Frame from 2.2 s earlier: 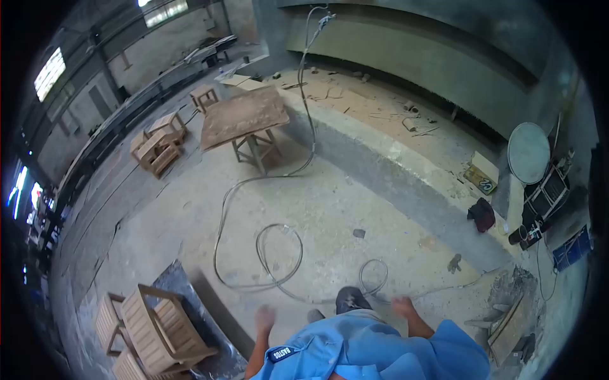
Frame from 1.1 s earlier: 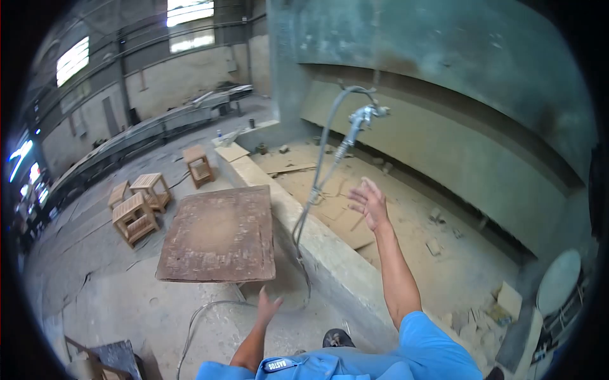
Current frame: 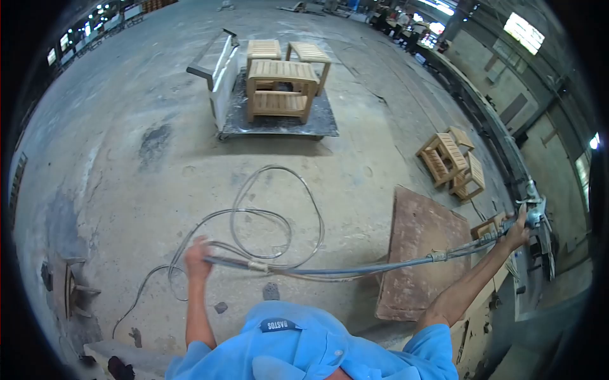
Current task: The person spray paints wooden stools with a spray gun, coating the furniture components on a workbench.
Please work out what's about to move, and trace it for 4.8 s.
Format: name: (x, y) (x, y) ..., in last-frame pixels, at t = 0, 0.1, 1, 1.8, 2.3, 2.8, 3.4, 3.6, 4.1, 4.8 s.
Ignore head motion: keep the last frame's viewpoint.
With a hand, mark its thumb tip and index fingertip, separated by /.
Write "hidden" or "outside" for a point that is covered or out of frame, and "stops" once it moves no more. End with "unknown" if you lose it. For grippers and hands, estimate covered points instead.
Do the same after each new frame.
metal spray gun: (531, 214) (505, 206) (393, 113) (314, 52) (282, 60) (345, 48) (323, 37) (314, 31) (321, 44) (283, 29)
gray spray gun hose: (295, 272) (274, 280) (312, 202) (321, 149) (355, 133) (376, 123) (364, 90) (361, 83) (360, 60) (329, 51)
left hand: (206, 250)/(206, 242) (150, 258)/(147, 252) (259, 154)/(257, 154) (296, 151)/(294, 153) (355, 125)/(352, 130) (384, 131)/(386, 135) (378, 98)/(377, 101) (377, 89)/(375, 91) (383, 68)/(383, 70) (343, 49)/(345, 51)
right hand: (523, 203)/(519, 209) (501, 200)/(497, 204) (391, 114)/(389, 117) (311, 55)/(311, 58) (282, 60)/(276, 60) (342, 51)/(340, 53) (322, 40)/(321, 43) (311, 34)/(310, 36) (325, 42)/(322, 44) (284, 29)/(282, 31)

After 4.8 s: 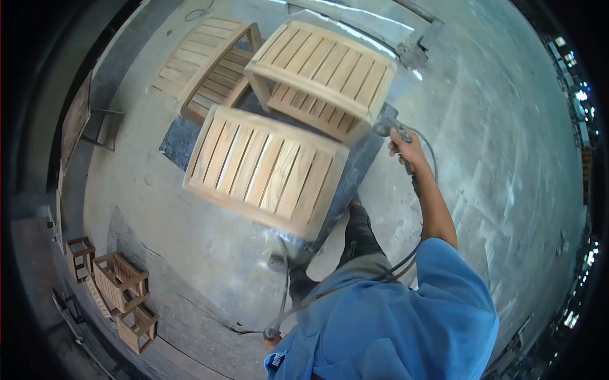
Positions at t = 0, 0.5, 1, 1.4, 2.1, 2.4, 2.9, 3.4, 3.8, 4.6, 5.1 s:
metal spray gun: (392, 124) (345, 18) (289, 99) (263, 132) (243, 178) (276, 130) (280, 192) (286, 207) (317, 165) (350, 145) (311, 184)
gray spray gun hose: (319, 297) (378, 226) (375, 276) (323, 315) (306, 324) (310, 315) (312, 309) (310, 310) (313, 312) (385, 265) (402, 278)
left hand: (284, 324)/(280, 323) (335, 299)/(329, 299) (314, 317)/(313, 314) (287, 322)/(287, 318) (282, 330)/(279, 325) (287, 323)/(282, 319) (281, 321)/(276, 317) (276, 321)/(271, 316) (281, 322)/(276, 316) (345, 301)/(339, 296) (357, 310)/(352, 307)
right hand: (393, 129)/(392, 129) (337, 17)/(339, 21) (288, 100)/(282, 102) (260, 141)/(255, 126) (240, 187)/(235, 170) (268, 139)/(268, 121) (281, 201)/(271, 183) (288, 218)/(279, 197) (313, 177)/(310, 155) (355, 155)/(339, 141) (319, 195)/(297, 184)

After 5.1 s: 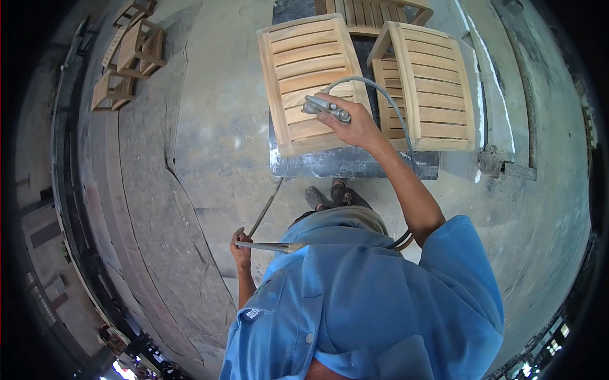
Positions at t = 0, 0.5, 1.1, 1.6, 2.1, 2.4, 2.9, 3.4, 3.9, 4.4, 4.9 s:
metal spray gun: (324, 107) (406, 192) (359, 223) (405, 268) (457, 249) (497, 229) (486, 177) (516, 38) outside (517, 74) (503, 116)
gray spray gun hose: (293, 248) (308, 252) (304, 279) (338, 296) (362, 280) (388, 253) (411, 225) (464, 198) (458, 203) (465, 210) (435, 246)
left hand: (245, 234)/(245, 229) (257, 237)/(259, 229) (250, 245)/(253, 240) (285, 256)/(287, 252) (307, 239)/(312, 233) (326, 210)/(327, 204) (330, 187)/(333, 177) (367, 216)/(367, 208) (371, 223)/(370, 216) (374, 217)/(368, 208) unknown
right hand: (319, 118)/(317, 97) (397, 199)/(407, 181) (352, 228)/(359, 208) (400, 274)/(408, 256) (452, 252)/(463, 239) (496, 231)/(502, 224) (488, 182)/(484, 173) (515, 25)/(513, 37) outside (516, 69)/(515, 77) (505, 117)/(498, 106)

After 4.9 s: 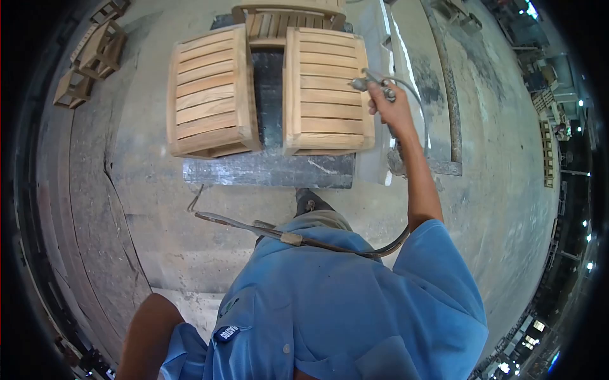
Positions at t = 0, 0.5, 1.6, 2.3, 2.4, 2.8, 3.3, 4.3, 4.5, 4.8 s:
metal spray gun: (373, 85) (216, 189) (73, 123) (110, 30) (123, 17) outside outside outside outside outside
gray spray gun hose: (291, 238) (213, 270) (64, 168) (80, 63) (85, 55) (113, 8) outside outside outside outside
right hand: (370, 83)/(371, 78) (213, 196)/(212, 178) (70, 126)/(76, 115) (106, 32)/(116, 25) (117, 20)/(127, 14) outside outside outside outside outside

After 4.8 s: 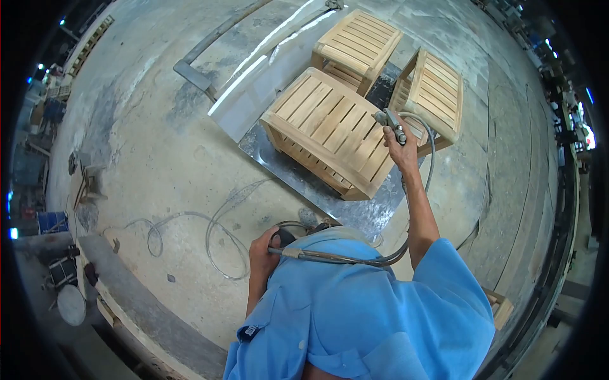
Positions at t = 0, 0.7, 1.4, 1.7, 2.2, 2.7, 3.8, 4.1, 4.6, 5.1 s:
metal spray gun: (391, 124) (337, 93) (272, 35) (234, 69) (267, 57) (352, 198) (413, 231) (455, 176) (439, 273) (303, 307)
gray spray gun hose: (295, 254) (252, 183) (224, 162) (219, 162) (218, 158) (263, 213) (344, 219) (367, 177) (331, 283) (326, 287)
slatted wooden stool: (330, 131) (330, 131) (330, 131) (330, 131) (330, 131) (330, 131) (330, 131) (330, 131) (339, 139) (322, 153)
left hand: (277, 239)/(278, 230) (248, 181)/(255, 167) (233, 175)/(238, 158) (233, 171)/(236, 156) (234, 169)/(240, 156) (264, 205)/(279, 196) (294, 150)/(293, 155) (302, 154)/(301, 158) (371, 109)/(368, 98) (357, 127)/(343, 121)
right hand: (383, 129)/(389, 116) (327, 100)/(337, 86) (260, 37)/(277, 42) (224, 70)/(242, 71) (257, 57)/(272, 58) (346, 202)/(358, 191) (412, 229)/(415, 225) (448, 173)/(457, 171) (421, 275)/(447, 264) (238, 348)/(258, 358)

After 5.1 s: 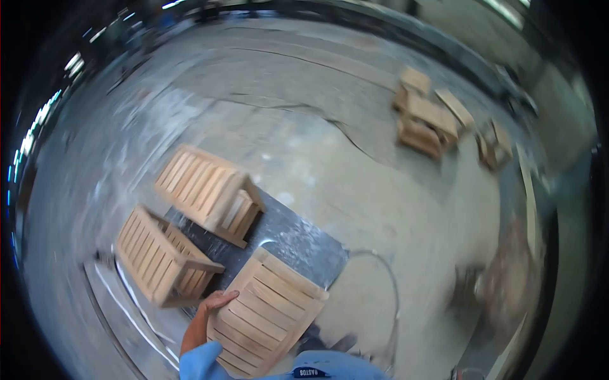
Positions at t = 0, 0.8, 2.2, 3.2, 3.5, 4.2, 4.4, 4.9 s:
metal spray gun: (412, 344) outside (472, 300) (553, 253) (550, 264) stops
gray spray gun hose: (395, 304) (411, 368) (471, 270) (533, 248) (525, 256) (534, 262) (540, 261) (541, 265)
slatted wooden stool: (262, 313) (444, 294) (539, 283) (538, 274) (537, 272) (537, 277) stops
left hand: (236, 293)/(229, 298) (491, 262)/(476, 261) (567, 255)/(560, 262) (569, 241)/(569, 238) stops
right hand: (453, 371)/(464, 354) outside (476, 295)/(468, 305) (555, 248)/(551, 251) (552, 259)/(548, 263) (553, 253)/(551, 260) stops

